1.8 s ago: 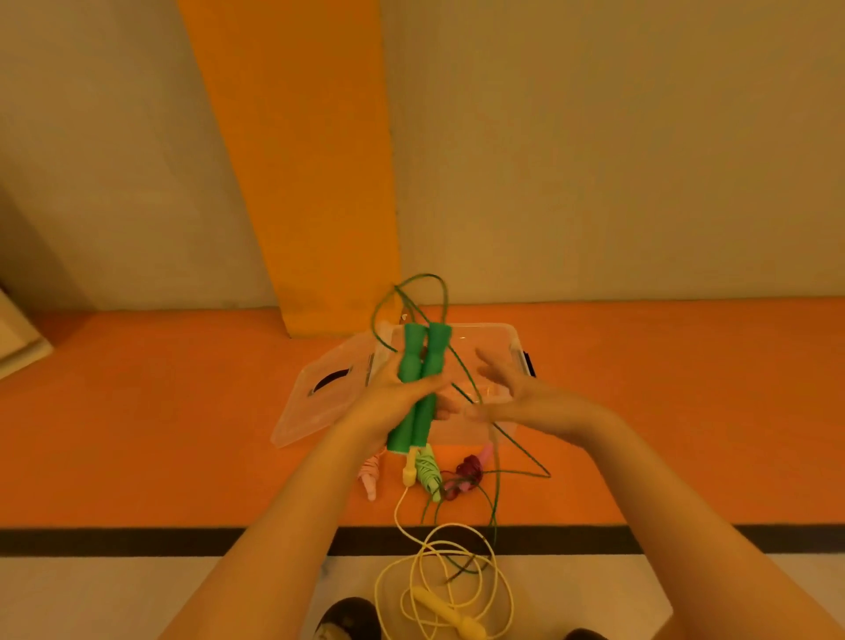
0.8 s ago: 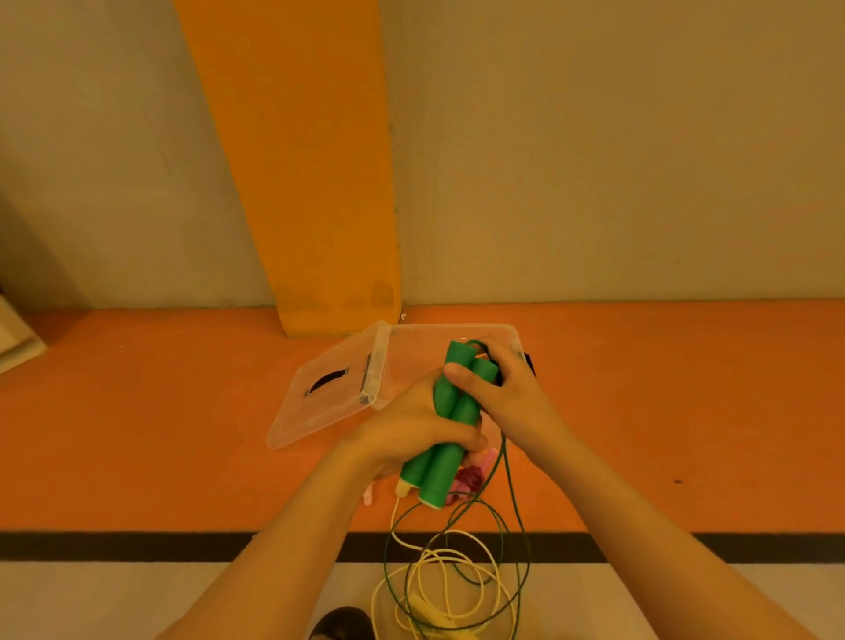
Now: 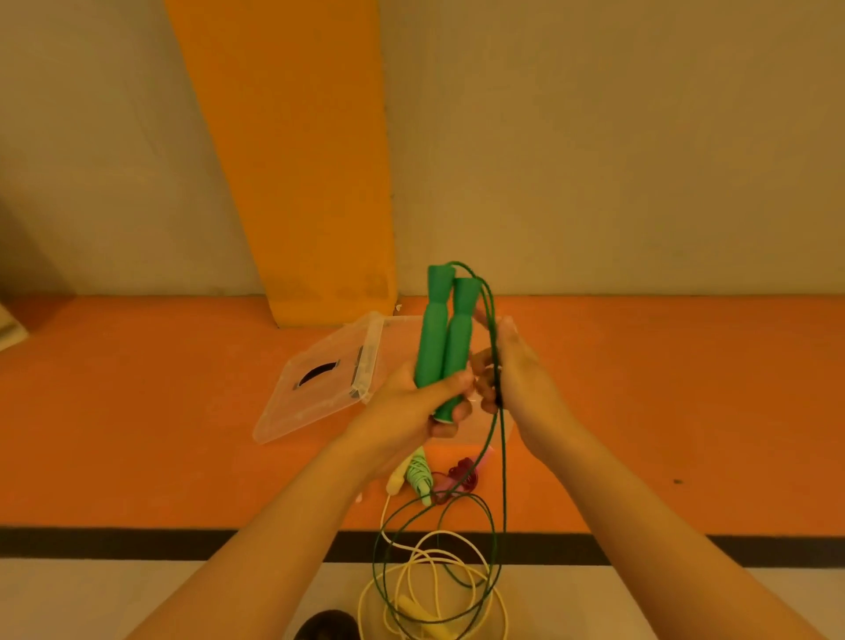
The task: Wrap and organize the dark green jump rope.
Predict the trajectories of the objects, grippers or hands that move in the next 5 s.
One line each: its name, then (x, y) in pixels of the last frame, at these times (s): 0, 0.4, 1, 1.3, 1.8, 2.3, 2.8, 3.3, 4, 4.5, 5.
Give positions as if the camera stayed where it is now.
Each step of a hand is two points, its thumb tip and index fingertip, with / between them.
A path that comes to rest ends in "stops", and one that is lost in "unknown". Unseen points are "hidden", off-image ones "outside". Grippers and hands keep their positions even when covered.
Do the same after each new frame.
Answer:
dark green jump rope: (445, 346) (433, 344) (444, 396) (454, 401) (472, 431) (480, 435) (495, 430) (473, 380) (470, 341) (452, 337) (432, 347)
left hand: (476, 377)/(474, 372) (455, 376)/(463, 370) (465, 429)/(456, 420) (489, 425)/(470, 427) (473, 450)/(462, 438) (491, 455)/(492, 391) (511, 451)/(530, 384) (492, 397)/(502, 344) (492, 355)/(486, 345) (478, 351)/(475, 345) (471, 375)/(468, 363)
right hand: (499, 316)/(461, 335) (444, 357)/(453, 398) (454, 365)/(453, 363) (448, 368)/(453, 363) (466, 402)/(473, 401) (476, 406)/(483, 399) (502, 392)/(509, 385) (516, 350)/(510, 340) (500, 336)/(521, 348) (483, 343)/(462, 339) (461, 368)/(443, 337)

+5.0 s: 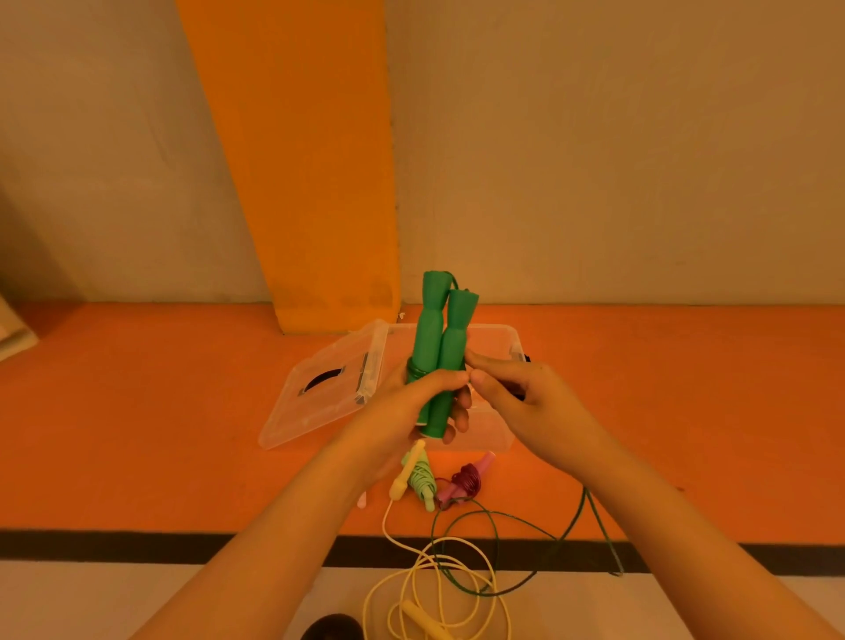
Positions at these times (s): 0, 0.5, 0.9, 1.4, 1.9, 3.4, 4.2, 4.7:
dark green jump rope: (440, 352) (401, 332) (458, 411) (468, 414) (471, 446) (474, 353) (456, 394) (455, 406)
left hand: (477, 379)/(474, 368) (439, 358)/(429, 355) (494, 431)/(480, 410) (488, 433)/(465, 440) (489, 473)/(486, 465) (506, 362)/(501, 357) (479, 416)/(450, 395) (467, 419)/(442, 410)
right hand: (468, 372)/(450, 343) (483, 386)/(488, 389) (470, 391)/(463, 386) (487, 394)/(487, 373) (494, 418)/(511, 410) (504, 344)/(494, 372) (484, 405)/(480, 401) (495, 399)/(513, 368)

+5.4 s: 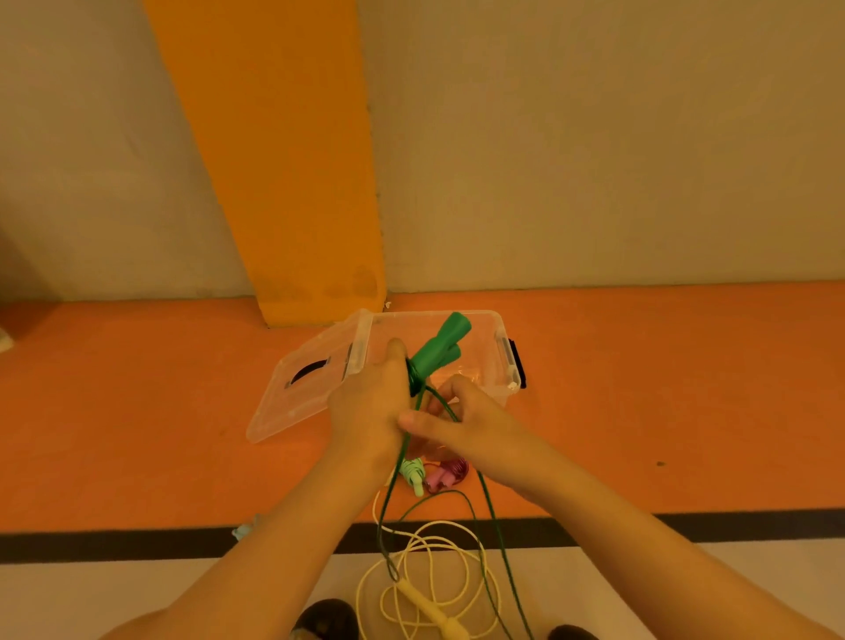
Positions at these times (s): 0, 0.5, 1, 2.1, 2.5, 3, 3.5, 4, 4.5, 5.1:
dark green jump rope: (422, 366) (441, 417) (454, 416) (472, 392) (461, 355) (403, 332) (445, 417) (452, 385) (431, 345) (432, 388)
left hand: (402, 376)/(394, 366) (442, 433)/(427, 411) (477, 431)/(476, 377) (493, 415)/(475, 363) (483, 377)/(469, 315) (425, 343)/(409, 330) (480, 435)/(457, 424) (468, 394)/(468, 407) (452, 356)/(453, 326) (452, 406)/(434, 389)
right hand: (397, 418)/(421, 408) (469, 380)/(464, 385) (475, 383)/(480, 382) (510, 331)/(499, 340) (479, 346)/(472, 348) (467, 374)/(486, 388) (449, 403)/(447, 397) (465, 379)/(469, 308) (459, 355)/(458, 362) (449, 374)/(450, 374)

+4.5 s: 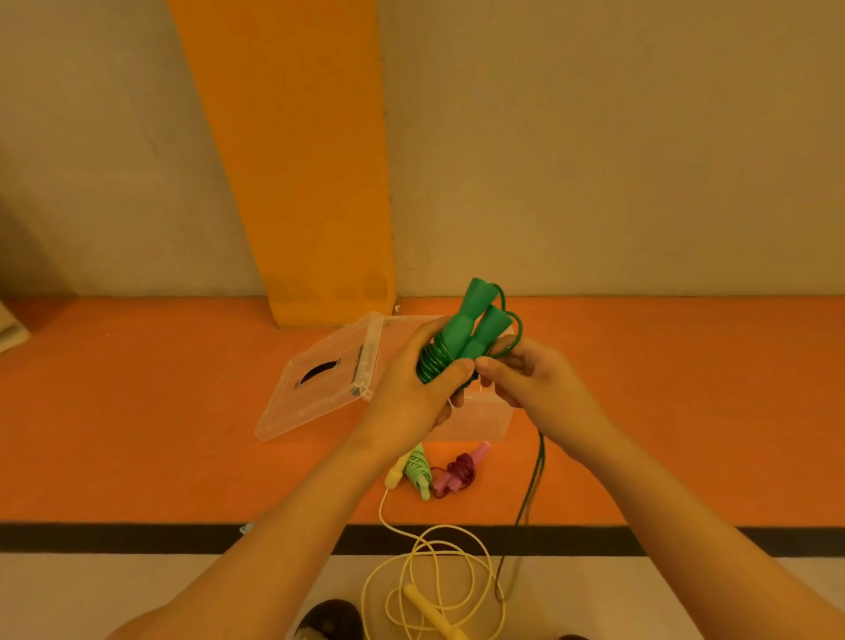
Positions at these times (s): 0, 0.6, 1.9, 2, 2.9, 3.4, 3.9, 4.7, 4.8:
dark green jump rope: (449, 348) (448, 391) (454, 348) (455, 348) (468, 400) (477, 384) (461, 352) (470, 415) (469, 407)
left hand: (470, 360)/(471, 330) (467, 409)/(449, 392) (467, 350)/(467, 328) (473, 352)/(470, 338) (510, 412)/(487, 377) (487, 399)/(493, 378) (472, 348)/(474, 333) (505, 441)/(500, 402) (509, 428)/(498, 392)
right hand: (476, 359)/(476, 366) (466, 378)/(466, 377) (489, 338)/(499, 373) (486, 340)/(498, 374) (472, 368)/(463, 367) (483, 359)/(491, 342) (490, 340)/(480, 353) (475, 379)/(475, 384) (478, 372)/(477, 377)

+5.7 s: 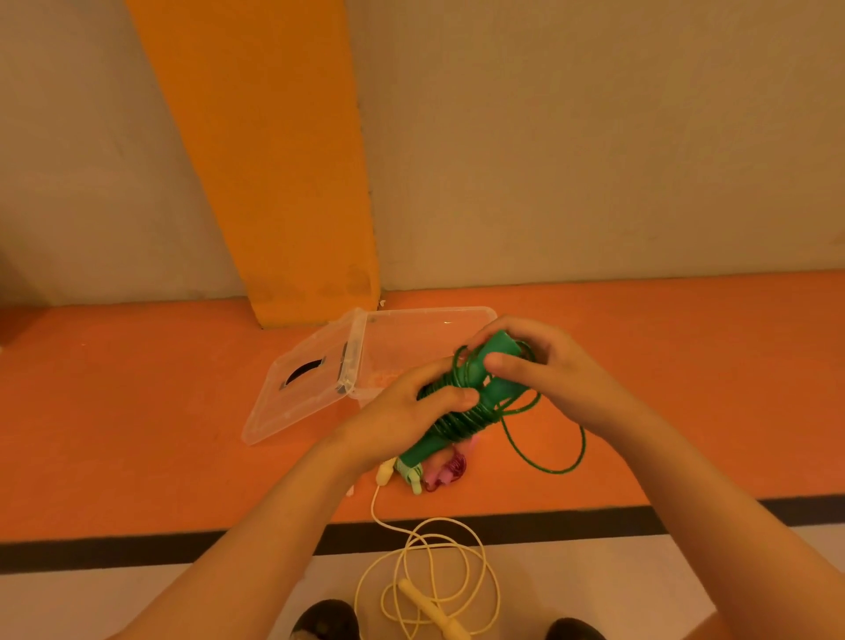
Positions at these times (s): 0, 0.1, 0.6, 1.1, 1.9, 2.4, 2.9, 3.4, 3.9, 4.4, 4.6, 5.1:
dark green jump rope: (461, 402) (458, 390) (437, 357) (431, 344) (426, 353) (437, 351) (426, 350) (411, 351) (410, 348) (432, 403) (420, 422) (415, 414)
left hand: (473, 394)/(489, 381) (478, 378)/(487, 372) (447, 334)/(458, 347) (455, 342)/(450, 316) (434, 338)/(435, 342) (431, 325)/(436, 317) (441, 327)/(438, 319) (431, 331)/(428, 330) (427, 334)/(417, 334) (459, 419)/(444, 393) (463, 438)/(440, 416) (437, 392)/(438, 388)
right hand: (480, 360)/(468, 352) (481, 359)/(460, 334) (459, 340)/(459, 359) (459, 338)/(463, 363) (468, 372)/(452, 361) (457, 322)/(438, 342) (447, 324)/(455, 360) (443, 370)/(429, 341) (452, 344)/(453, 340) (446, 403)/(464, 391) (421, 434)/(437, 412) (458, 310)/(443, 327)

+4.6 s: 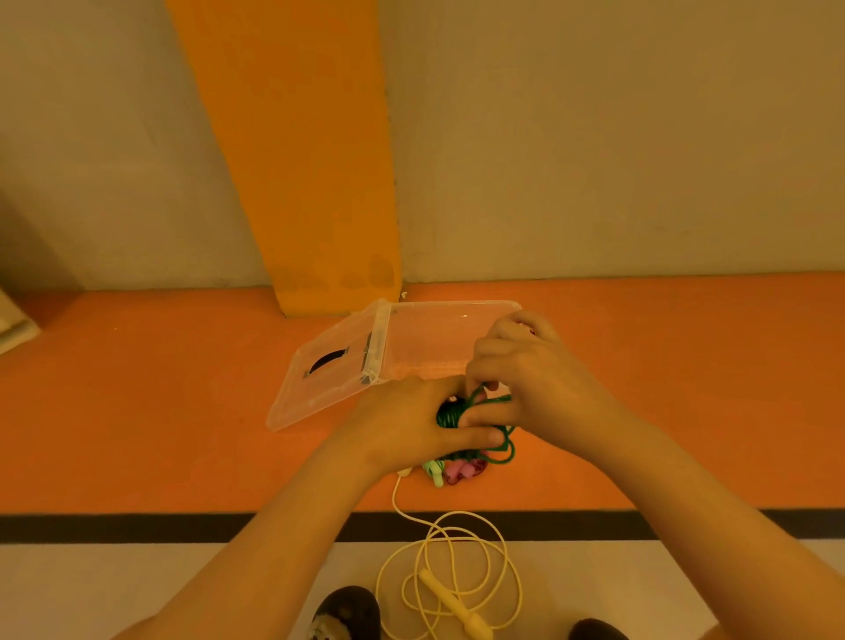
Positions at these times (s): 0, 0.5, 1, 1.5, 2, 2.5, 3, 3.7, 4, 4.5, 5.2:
dark green jump rope: (456, 416) (451, 407) (483, 423) (450, 368) (447, 350) (435, 348) (435, 347) (428, 348) (431, 347) (443, 349) (438, 347)
left hand: (500, 433)/(475, 410) (474, 385)/(475, 381) (514, 415)/(500, 399) (477, 346)/(471, 351) (443, 306)/(483, 332) (430, 301)/(474, 335) (441, 312)/(468, 344) (448, 323)/(443, 323) (452, 330)/(435, 324) (466, 332)/(448, 330) (461, 332)/(439, 328)
right hand: (456, 428)/(473, 406) (498, 302)/(482, 319) (451, 365)/(445, 345) (522, 292)/(507, 279) (505, 324)/(498, 321) (497, 323)/(490, 315) (492, 332)/(481, 325) (479, 315)/(461, 292) (475, 323)/(463, 306) (479, 318)/(463, 313) (481, 329)/(475, 341)

